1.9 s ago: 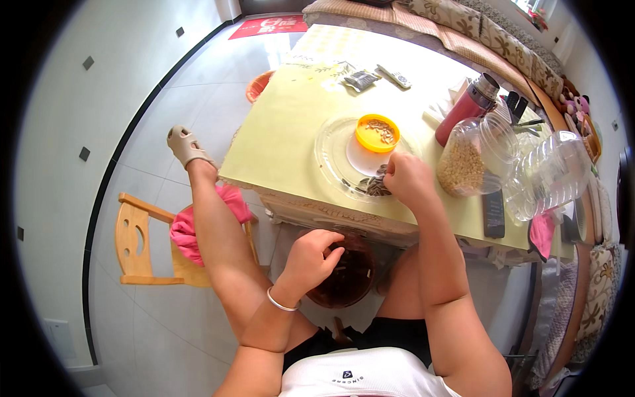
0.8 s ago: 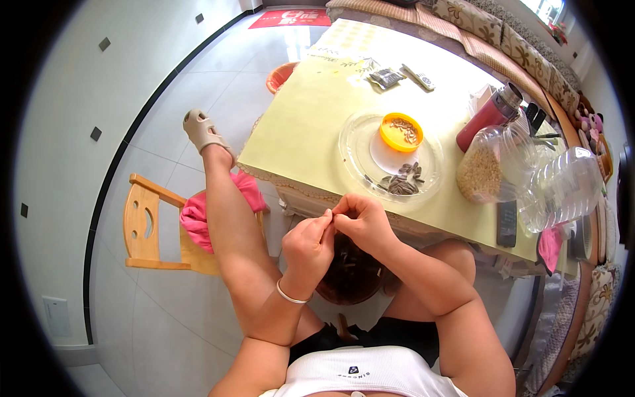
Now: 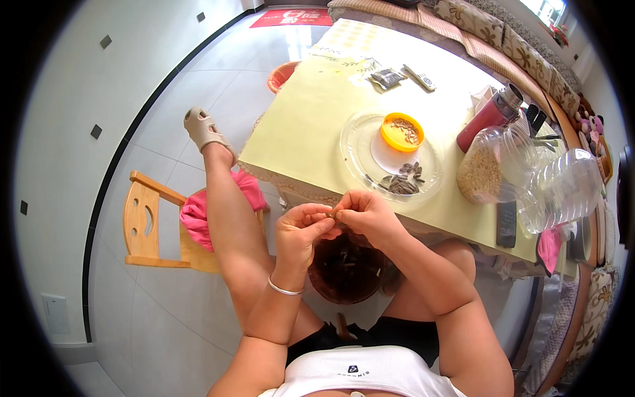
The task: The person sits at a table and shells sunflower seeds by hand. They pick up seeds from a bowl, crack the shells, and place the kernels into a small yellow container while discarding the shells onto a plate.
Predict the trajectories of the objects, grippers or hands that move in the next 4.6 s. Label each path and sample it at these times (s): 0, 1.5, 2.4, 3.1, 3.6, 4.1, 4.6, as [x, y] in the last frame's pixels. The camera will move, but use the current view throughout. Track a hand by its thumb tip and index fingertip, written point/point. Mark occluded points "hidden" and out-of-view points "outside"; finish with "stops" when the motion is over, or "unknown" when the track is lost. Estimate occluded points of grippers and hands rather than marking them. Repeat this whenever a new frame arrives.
striped sunflower seed: hidden hidden [353, 214] [331, 215] [332, 218] [334, 218] [335, 223]
left hand: [329, 218]/[328, 208] [352, 254]/[352, 246] [345, 225]/[346, 211] [328, 219]/[329, 211] [332, 224]/[331, 212] [326, 220]/[326, 213] [335, 225]/[332, 221]
right hand: [337, 214]/[338, 215] [421, 177]/[422, 174] [363, 218]/[364, 212] [335, 216]/[336, 216] [334, 221]/[337, 220] [342, 219]/[342, 219] [339, 226]/[342, 225]

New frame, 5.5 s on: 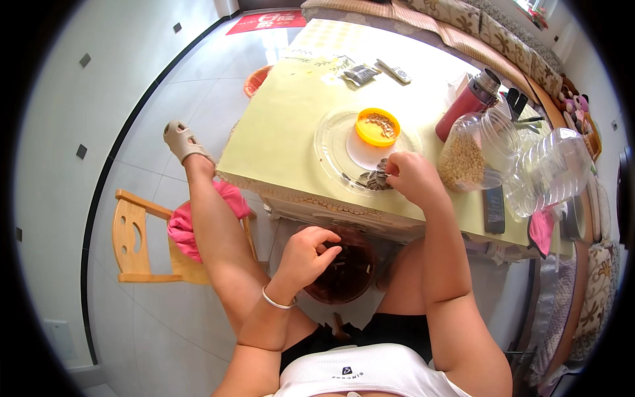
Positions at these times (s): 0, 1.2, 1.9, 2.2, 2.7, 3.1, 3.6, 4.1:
left hand: [334, 250]/[335, 242] [306, 222]/[307, 208] [311, 226]/[311, 213] [312, 226]/[311, 214] [309, 226]/[307, 215] [310, 228]/[309, 218] [333, 246]/[339, 239] [339, 262]/[335, 258]
right hand: [394, 177]/[394, 171] [309, 221]/[313, 220] [316, 218]/[320, 222] [317, 220]/[318, 223] [316, 220]/[317, 223] [324, 227]/[324, 226] [390, 134]/[388, 134] [382, 171]/[382, 167]

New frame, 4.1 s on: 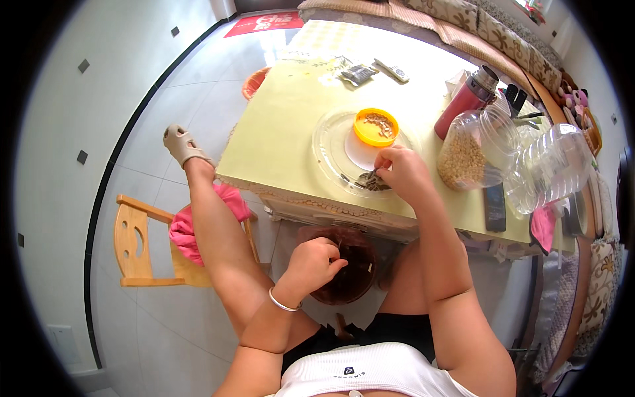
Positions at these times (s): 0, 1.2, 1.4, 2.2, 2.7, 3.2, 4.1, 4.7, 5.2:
striped sunflower seed: hidden [327, 231] [319, 227] [314, 224] [313, 228] [312, 225] [321, 231] hidden hidden
left hand: [341, 263]/[336, 259] [324, 240]/[324, 232] [323, 234]/[321, 221] [314, 231]/[311, 224] [315, 232]/[312, 227] [314, 230]/[312, 221] [320, 234]/[315, 230] [343, 269]/[346, 264] [343, 262]/[345, 251]
right hand: [382, 171]/[382, 167] [340, 227]/[337, 224] [328, 228]/[325, 225] [316, 227]/[318, 228] [318, 229]/[318, 229] [317, 225]/[320, 226] [330, 231]/[332, 231] [389, 143]/[387, 137] [386, 173]/[384, 170]

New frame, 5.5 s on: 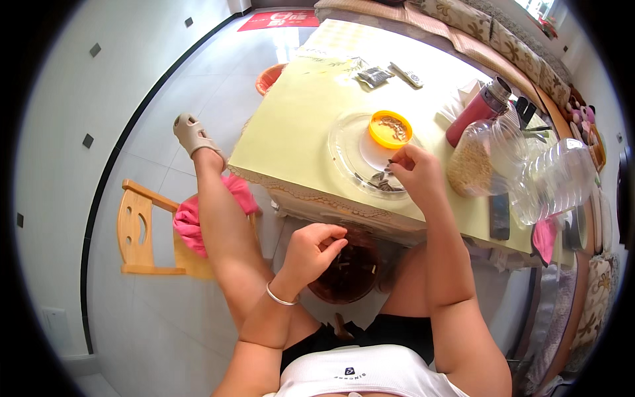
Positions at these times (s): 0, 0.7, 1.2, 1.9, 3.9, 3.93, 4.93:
striped sunflower seed: [390, 163] [323, 217] [320, 220] [324, 223] [327, 224] [328, 224] hidden
left hand: [342, 241]/[343, 230] [319, 224]/[321, 213] [319, 226]/[318, 216] [325, 228]/[323, 214] [327, 232]/[327, 224] [328, 232]/[328, 224] [350, 261]/[352, 248]
right hand: [390, 171]/[392, 165] [328, 220]/[328, 223] [323, 221]/[324, 223] [327, 222]/[332, 221] [332, 227]/[335, 228] [332, 226]/[336, 227] [398, 171]/[397, 170]

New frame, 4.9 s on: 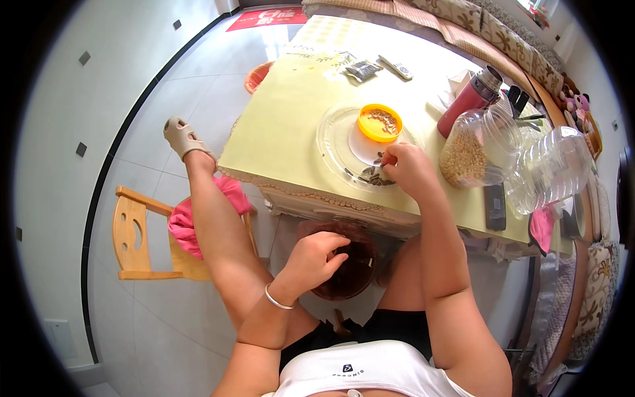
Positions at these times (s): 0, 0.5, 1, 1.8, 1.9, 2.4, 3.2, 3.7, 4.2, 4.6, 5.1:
left hand: [344, 257]/[346, 244] [315, 223]/[313, 208] [311, 222]/[310, 211] [309, 223]/[309, 214] [308, 222]/[308, 214] [319, 227]/[319, 222] [340, 259]/[341, 253] [324, 227]/[322, 212] [311, 224]/[311, 218] stops
right hand: [390, 165]/[389, 163] [326, 214]/[325, 212] [313, 216]/[316, 219] [318, 217]/[319, 218] [321, 218]/[321, 218] [334, 227]/[332, 224] [387, 156]/[384, 150] [354, 196]/[351, 191] [321, 219]/[320, 217] [315, 222]/[317, 220] [311, 221]/[319, 220]

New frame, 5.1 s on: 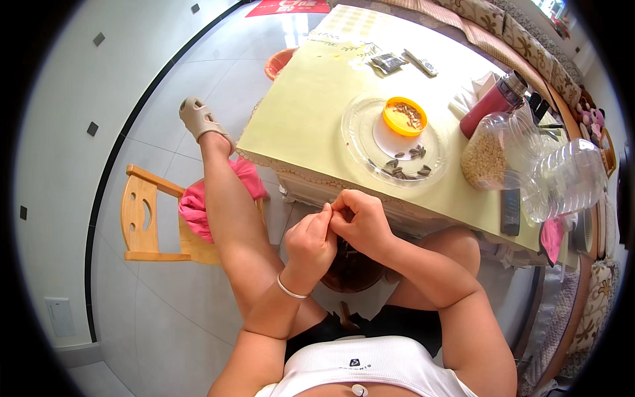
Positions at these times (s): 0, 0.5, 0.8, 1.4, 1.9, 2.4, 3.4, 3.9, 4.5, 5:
striped sunflower seed: [330, 207] [329, 208] [331, 208] hidden hidden hidden [378, 206] [378, 201] [372, 205] [368, 217]
left hand: [329, 216]/[331, 204] [328, 217]/[329, 204] [328, 217]/[330, 206] [328, 252]/[332, 242] outside outside [371, 208]/[382, 193] [371, 207]/[380, 195] [372, 211]/[369, 197] [355, 202]/[353, 188]
right hand: [331, 210]/[338, 210] [329, 213]/[335, 212] [329, 212]/[336, 213] [359, 195]/[357, 194] [409, 159]/[407, 159] [442, 186]/[440, 177] [386, 206]/[382, 205] [386, 204]/[380, 202] [383, 209]/[376, 208] [387, 217]/[382, 212]

